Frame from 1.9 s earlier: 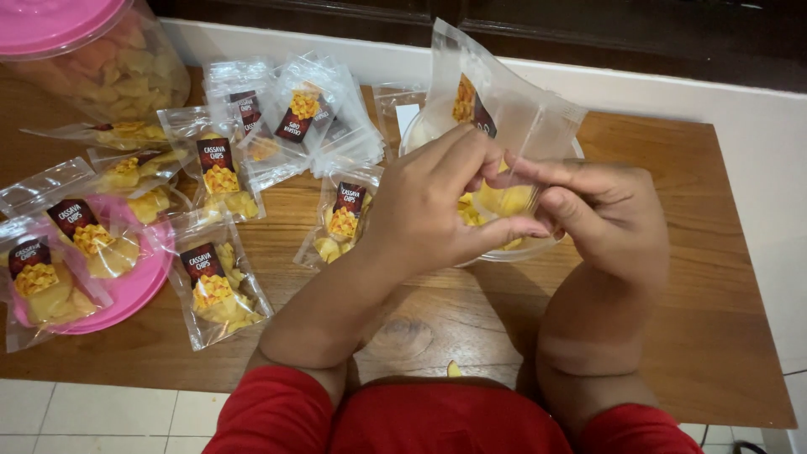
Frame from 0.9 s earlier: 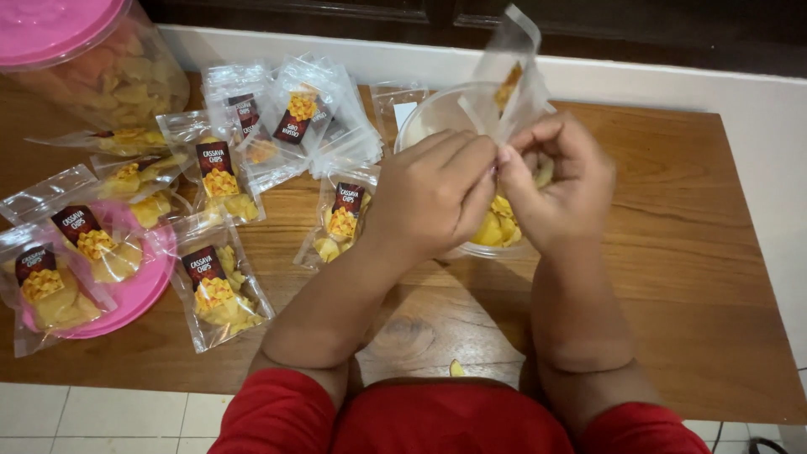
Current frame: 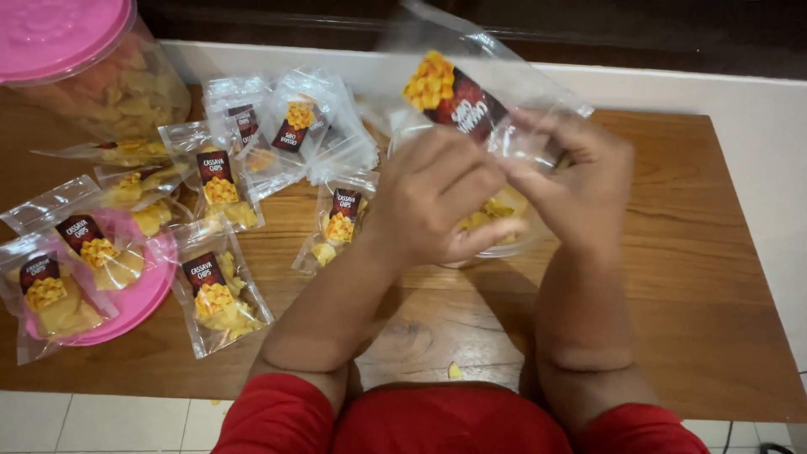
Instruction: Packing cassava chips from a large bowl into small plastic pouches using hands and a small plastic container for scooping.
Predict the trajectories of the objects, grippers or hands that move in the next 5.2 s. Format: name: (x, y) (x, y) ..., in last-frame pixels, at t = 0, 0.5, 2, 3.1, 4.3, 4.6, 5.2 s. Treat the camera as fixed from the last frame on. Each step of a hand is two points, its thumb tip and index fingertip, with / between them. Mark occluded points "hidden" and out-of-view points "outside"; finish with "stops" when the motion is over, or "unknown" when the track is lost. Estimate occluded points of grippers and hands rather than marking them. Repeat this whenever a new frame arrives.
clear cassava chips pouch: (473, 101) (458, 171) (337, 163) (401, 161) (429, 174) (431, 170) (417, 129)
handful of yellow cassava chips: hidden hidden (451, 187) (552, 121) (483, 147) (463, 162) hidden
left hand: (532, 226)/(499, 179) (527, 218)/(524, 130) (417, 210)/(323, 79) (465, 181)/(424, 91) (497, 201)/(463, 101) (501, 190)/(470, 100) (475, 165)/(415, 61)
right hand: (491, 152)/(514, 113) (510, 179)/(496, 174) (463, 215)/(452, 189) (563, 124)/(577, 92) (515, 127)/(526, 112) (506, 147)/(480, 145) (480, 155)/(467, 116)

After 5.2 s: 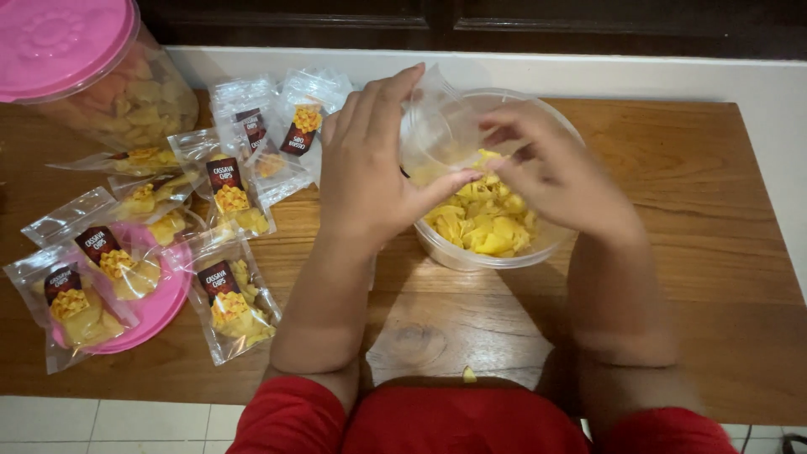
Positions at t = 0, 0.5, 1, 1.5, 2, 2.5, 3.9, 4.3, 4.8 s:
clear cassava chips pouch: (422, 141) (417, 144) (416, 147) (431, 177) (441, 176) (437, 174) (438, 186) (444, 185) (338, 177)
handful of yellow cassava chips: hidden hidden (480, 193) (557, 139) (564, 134) (528, 145) (493, 165) (471, 188) hidden
left hand: (483, 176)/(419, 71) (475, 179)/(409, 73) (477, 188)/(412, 78) (498, 217)/(470, 107) (508, 215)/(471, 113) (511, 204)/(463, 106) (517, 216)/(482, 120) (520, 221)/(496, 124) (416, 236)/(299, 86)
right hand: (488, 164)/(475, 123) (465, 216)/(475, 223) (472, 215)/(467, 190) (553, 141)/(578, 115) (563, 135)/(587, 115) (518, 153)/(534, 125) (511, 151)/(554, 135) (515, 175)/(479, 173) (601, 141)/(572, 166)

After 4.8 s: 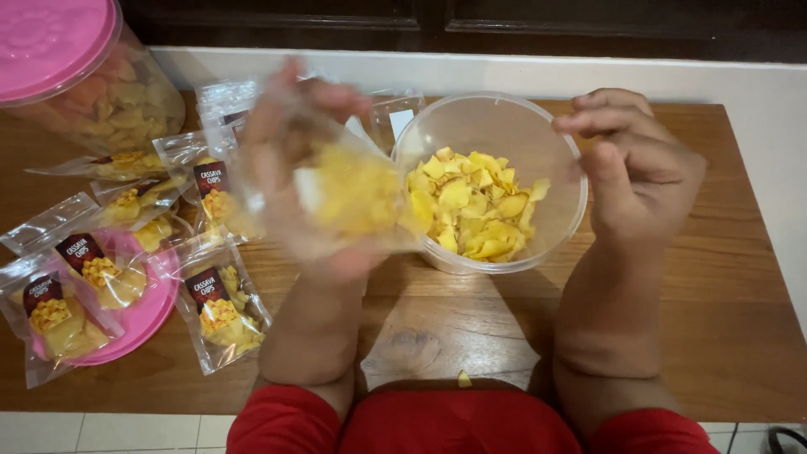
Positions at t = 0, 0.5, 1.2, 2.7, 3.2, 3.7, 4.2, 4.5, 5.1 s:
clear cassava chips pouch: (330, 183) (450, 174) (490, 198) hidden (386, 150) (419, 126) (487, 122) stops
clear cassava chips pouch: (397, 120) (397, 120) (397, 120) (397, 120) (397, 120) (397, 120) (397, 120) (416, 127) (408, 139)
clear plastic bowl of chips: (489, 183) (489, 183) (489, 183) (480, 186) (501, 183) (507, 182) stops
left hand: (412, 243)/(288, 89) (495, 210)/(403, 85) (471, 157)/(484, 139) (268, 118)/(304, 74) (374, 93)/(381, 75) (386, 118)/(390, 86) (425, 159)/(399, 98) (424, 170)/(414, 184) (382, 147)/(401, 135)
right hand: (597, 144)/(567, 169) (476, 217)/(491, 145) (521, 161)/(527, 161) (485, 186)/(488, 114) (523, 195)/(517, 130) (524, 202)/(520, 138) (516, 205)/(507, 142) stops

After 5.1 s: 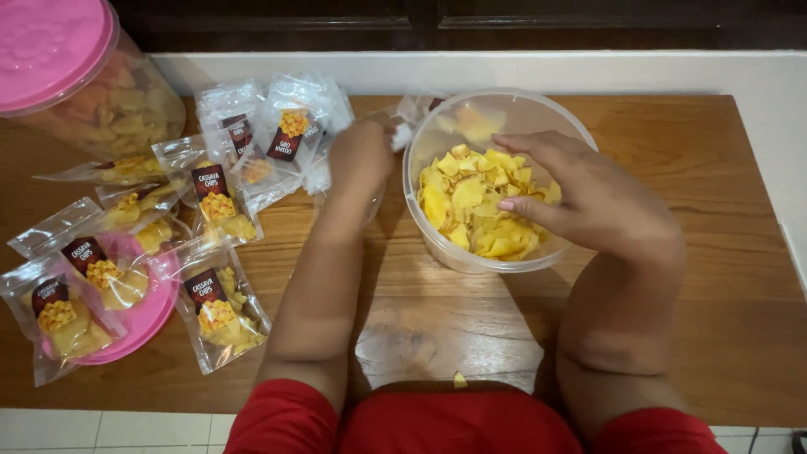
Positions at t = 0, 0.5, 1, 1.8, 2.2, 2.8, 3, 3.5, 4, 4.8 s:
clear cassava chips pouch: (385, 139) (436, 108) (464, 101) (422, 122) (426, 127) (441, 148) (434, 142) (466, 166) (497, 193) (408, 159)
left hand: (377, 146)/(396, 134) (338, 119)/(341, 120) (453, 177)/(422, 170) (464, 202)/(451, 210) (461, 194)/(456, 209) (504, 209)/(482, 212) (529, 237)/(480, 215) (508, 223)/(515, 135) (448, 214)/(464, 120) (478, 225)/(413, 93)
right hand: (504, 205)/(496, 141) (512, 143)/(566, 33) (531, 141)/(531, 120) (485, 188)/(475, 137) (508, 169)/(525, 165) (491, 172)/(469, 146) (479, 184)/(475, 136) (481, 217)/(493, 167) (530, 236)/(527, 159) (462, 215)/(460, 162)

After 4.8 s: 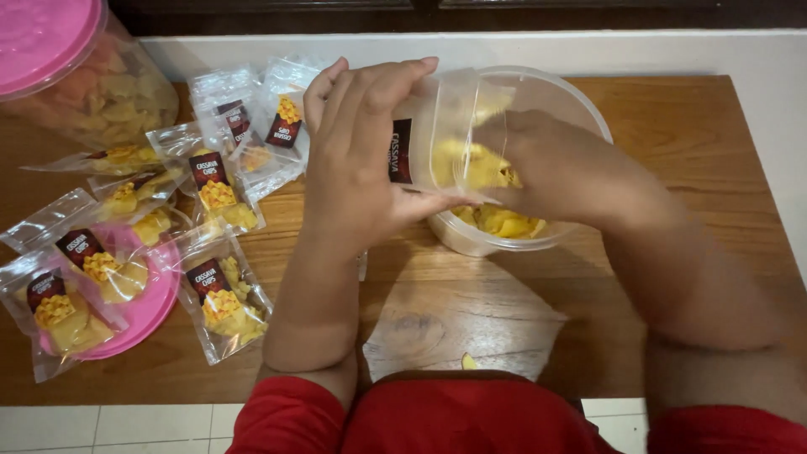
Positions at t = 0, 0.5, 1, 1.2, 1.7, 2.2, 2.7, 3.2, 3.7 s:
clear cassava chips pouch: (422, 141) (435, 141) (436, 140) (431, 136) (444, 146) (449, 143) (449, 129) (410, 99) (373, 107)
handful of yellow cassava chips: hidden hidden hidden (491, 155) (530, 111) (530, 110) (506, 88) hidden hidden
left hand: (493, 208)/(428, 72) (500, 201)/(439, 76) (491, 205)/(445, 77) (485, 200)/(437, 77) (495, 200)/(448, 90) (497, 190)/(449, 108) (504, 177)/(437, 94) (476, 148)/(382, 67) (454, 158)/(340, 59)
right hand: (470, 200)/(465, 147) (467, 186)/(443, 157) (505, 187)/(463, 169) (483, 179)/(481, 168) (518, 126)/(501, 104) (507, 131)/(494, 110) (499, 112)/(492, 52) (518, 77)/(529, 21) (491, 199)/(471, 137)

